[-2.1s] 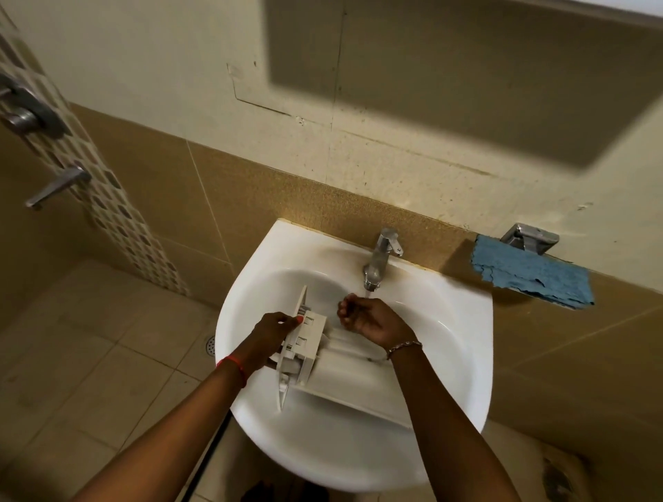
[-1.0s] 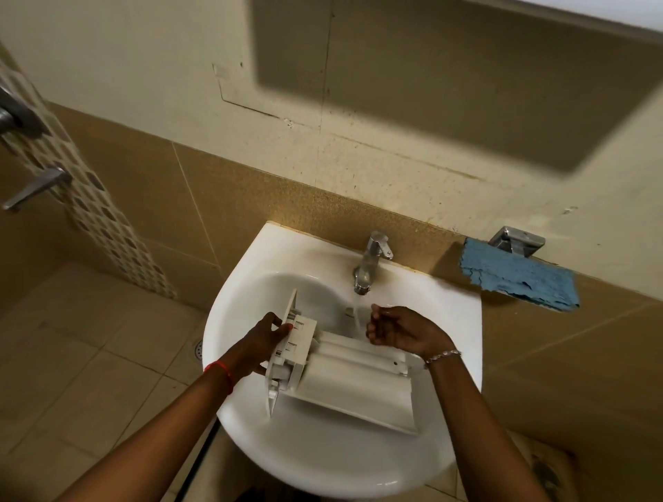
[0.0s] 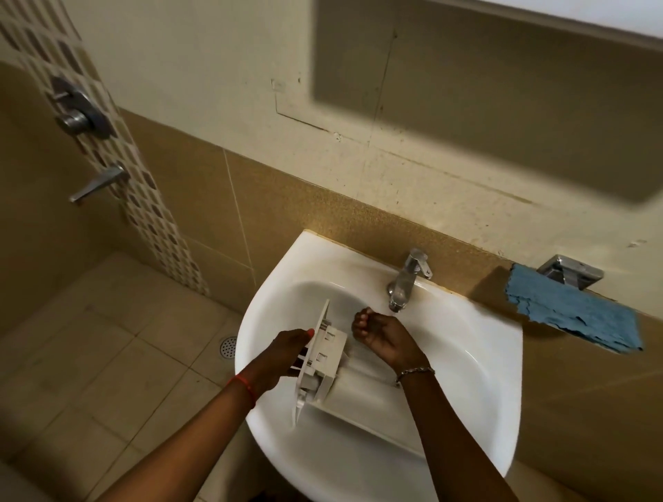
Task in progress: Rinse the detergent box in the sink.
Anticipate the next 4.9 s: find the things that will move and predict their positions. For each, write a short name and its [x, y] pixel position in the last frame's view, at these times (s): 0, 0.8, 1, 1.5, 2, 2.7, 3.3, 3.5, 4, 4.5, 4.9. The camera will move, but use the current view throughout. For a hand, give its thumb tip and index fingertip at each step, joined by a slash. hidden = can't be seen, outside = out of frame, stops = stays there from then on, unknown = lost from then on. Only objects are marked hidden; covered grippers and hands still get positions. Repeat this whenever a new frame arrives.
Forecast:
white Whirlpool detergent drawer: [352, 385] [355, 386] [361, 388] [358, 366] [355, 358] [358, 353] [355, 360] stops
left hand: [314, 328]/[322, 342] [318, 331]/[323, 343] [321, 333]/[324, 341] [312, 339]/[319, 331] [302, 358]/[309, 333] [307, 359]/[312, 332] [308, 358]/[312, 333] [303, 356]/[311, 334] [303, 358]/[311, 334] stops
right hand: [356, 314]/[366, 313] [384, 334]/[379, 335] [401, 360]/[408, 366] [407, 366]/[415, 372] [427, 324]/[417, 327] [406, 317]/[396, 307] [395, 326]/[392, 316] [380, 325]/[386, 317] [397, 326]/[389, 316] [405, 331]/[410, 318] [351, 290]/[341, 295]

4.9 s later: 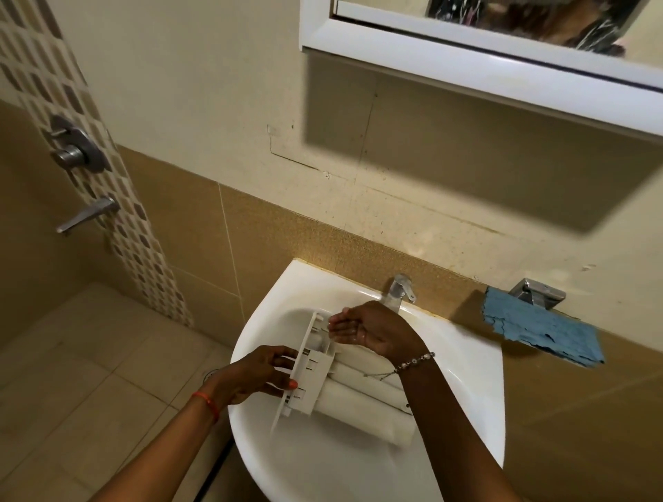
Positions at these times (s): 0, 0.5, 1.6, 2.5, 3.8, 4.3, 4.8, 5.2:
white Whirlpool detergent drawer: [345, 385] [342, 390] [341, 339] [341, 345] [346, 370] [330, 365] [339, 367] [350, 367]
left hand: [296, 387]/[305, 362] [299, 390]/[307, 360] [291, 305]/[299, 308] [288, 298]/[300, 310] [300, 309]/[308, 313] [281, 306]/[290, 320] [291, 306]/[301, 311] [301, 303]/[312, 312]
right hand: [343, 315]/[333, 319] [303, 325]/[309, 340] [416, 348]/[389, 355] [407, 345]/[414, 339] [435, 359]/[416, 373] unknown

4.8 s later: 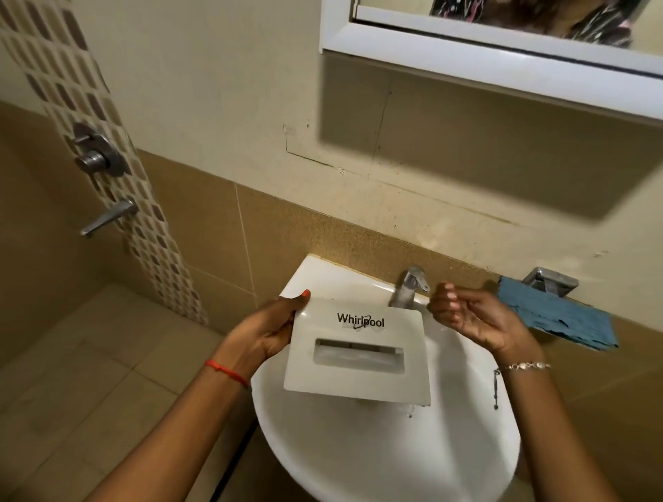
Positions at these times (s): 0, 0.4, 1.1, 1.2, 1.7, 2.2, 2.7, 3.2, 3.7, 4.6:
white Whirlpool detergent drawer: [358, 353] [369, 353] [361, 338] [359, 339] [354, 344] [363, 344] [366, 355] [361, 361] [369, 357] [392, 345]
left hand: [311, 296]/[320, 302] [320, 294]/[332, 302] [310, 288]/[319, 295] [308, 288]/[318, 296] [305, 291]/[315, 299] [320, 289]/[328, 293] [325, 297]/[330, 300] [320, 300]/[328, 305] [328, 295]/[335, 300] [344, 294]/[357, 293]
right hand: [430, 294]/[423, 291] [341, 302]/[327, 321] unknown

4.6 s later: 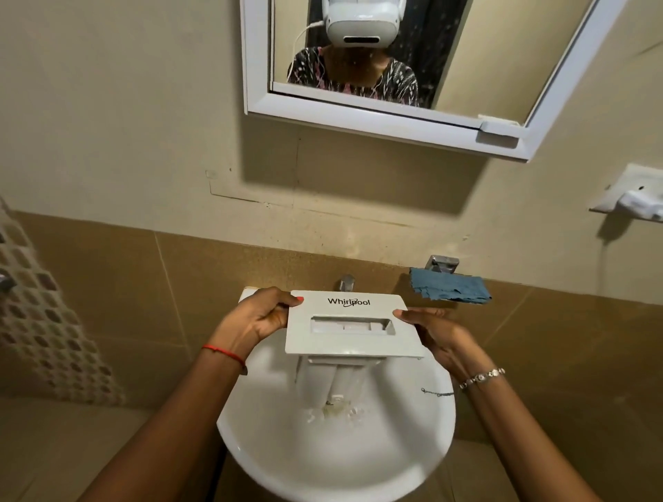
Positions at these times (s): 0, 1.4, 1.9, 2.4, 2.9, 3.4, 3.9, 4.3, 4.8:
white Whirlpool detergent drawer: [348, 340] [364, 299] [373, 292] [369, 298] [369, 306] [358, 312] [381, 289] [387, 308] [387, 314]
left hand: [299, 309]/[310, 304] [318, 254]/[331, 246] [317, 247]/[329, 236] [326, 257]/[337, 246] [324, 267]/[333, 255] [310, 298]/[316, 287] [341, 290]/[323, 260] [341, 316]/[325, 282] [342, 322]/[325, 283]
right hand: [392, 317]/[394, 313] [420, 252]/[419, 255] [431, 241]/[431, 241] [422, 266]/[418, 263] [426, 280]/[425, 272] [408, 322]/[407, 293] [436, 309]/[426, 270] [436, 331]/[435, 291] [438, 340]/[434, 300]

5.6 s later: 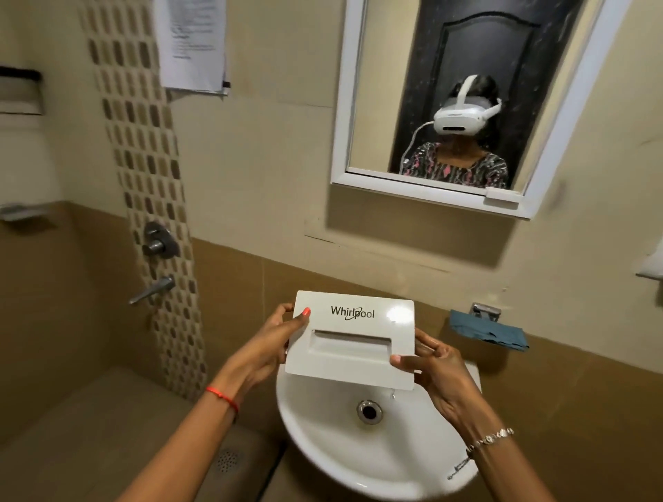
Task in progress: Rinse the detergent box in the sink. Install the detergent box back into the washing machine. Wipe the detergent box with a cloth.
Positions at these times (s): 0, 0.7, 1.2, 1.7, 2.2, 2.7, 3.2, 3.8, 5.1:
white Whirlpool detergent drawer: [351, 341] [15, 420] hidden hidden hidden hidden hidden hidden hidden
left hand: [312, 310]/[309, 308] outside unknown
right hand: [391, 366]/[394, 326] [86, 434]/[99, 366] unknown

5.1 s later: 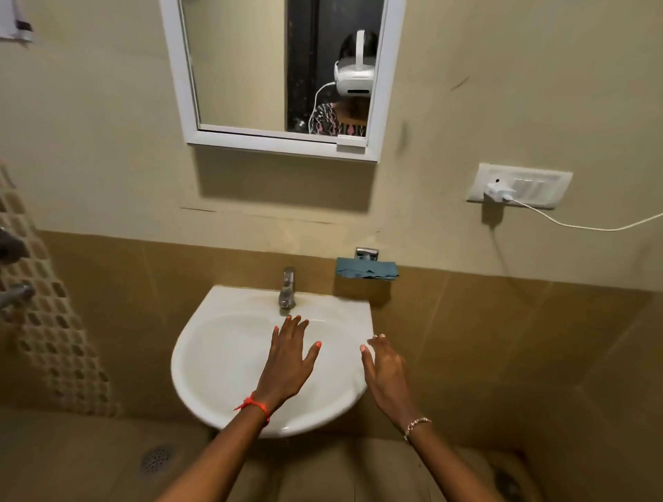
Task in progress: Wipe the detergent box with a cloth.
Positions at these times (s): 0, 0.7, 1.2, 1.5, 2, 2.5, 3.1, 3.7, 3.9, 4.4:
blue cloth: [367, 269] [367, 269] [367, 272] [366, 268] [331, 269] [176, 331] hidden hidden hidden hidden
left hand: [318, 337]/[307, 315] [347, 268]/[338, 263] [351, 265]/[338, 259] [340, 263]/[340, 250] [298, 267]/[292, 251] [121, 348]/[101, 331] unknown
right hand: [362, 341]/[366, 345] [374, 270]/[380, 265] [382, 264]/[389, 264] [382, 260]/[388, 253] [348, 258]/[345, 254] [197, 323]/[188, 314] unknown

